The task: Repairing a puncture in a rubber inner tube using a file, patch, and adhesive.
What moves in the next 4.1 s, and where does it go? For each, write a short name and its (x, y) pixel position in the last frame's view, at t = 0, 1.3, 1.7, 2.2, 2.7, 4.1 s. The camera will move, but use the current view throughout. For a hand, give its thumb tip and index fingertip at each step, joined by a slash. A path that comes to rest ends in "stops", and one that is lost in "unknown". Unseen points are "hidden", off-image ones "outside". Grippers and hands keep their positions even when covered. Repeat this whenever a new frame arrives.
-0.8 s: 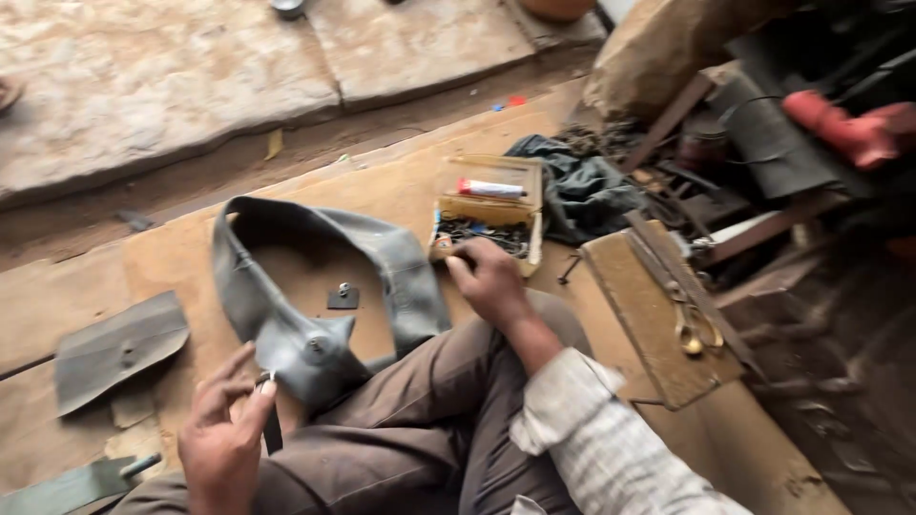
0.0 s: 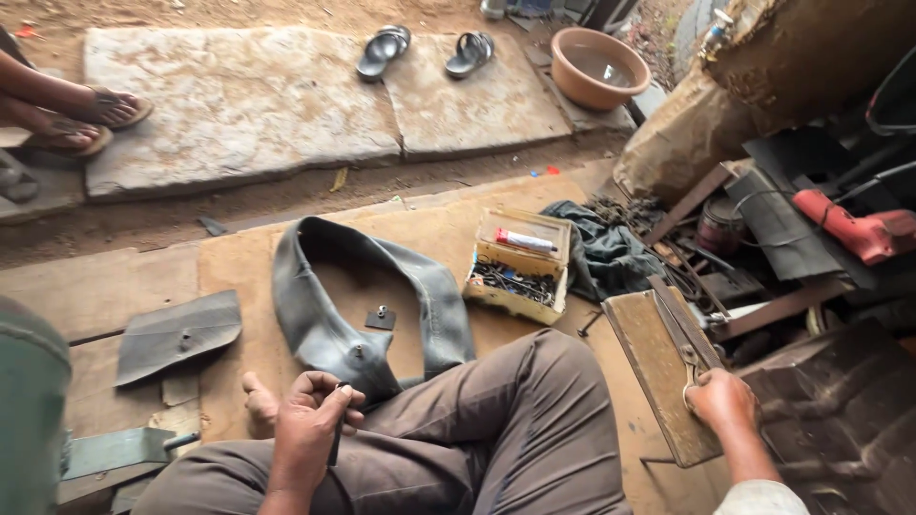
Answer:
large brass-handled scissors: (687, 351) (393, 414) (397, 413) (399, 413) (397, 417) (394, 420)
left hand: (346, 387)/(341, 385) (350, 401)/(356, 398) (355, 408)/(358, 403) stops
right hand: (691, 390)/(701, 378) (394, 469)/(422, 428) (398, 468)/(422, 425) (401, 467)/(431, 430) (400, 471)/(430, 432) (394, 478)/(427, 435)

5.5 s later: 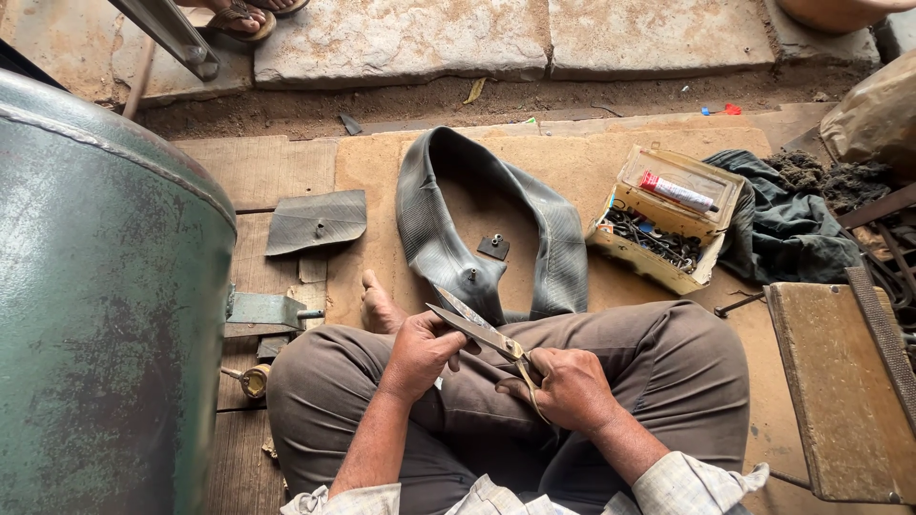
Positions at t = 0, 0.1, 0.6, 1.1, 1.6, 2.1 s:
large brass-handled scissors: (510, 349) (510, 348) (511, 349) (513, 349) (515, 347) (515, 376)
small black rubber patch: (469, 346) (470, 346) (473, 348) (476, 350) (437, 321) (423, 301)
left hand: (467, 335)/(472, 332) (467, 335)/(472, 332) (470, 337)/(476, 337) (472, 341)/(480, 338) (443, 303)/(449, 300) (421, 287)/(420, 280)
right hand: (499, 392)/(541, 381) (499, 392)/(542, 380) (497, 402)/(536, 374) (497, 398)/(536, 374) (508, 389)/(544, 371) (546, 425)/(545, 377)

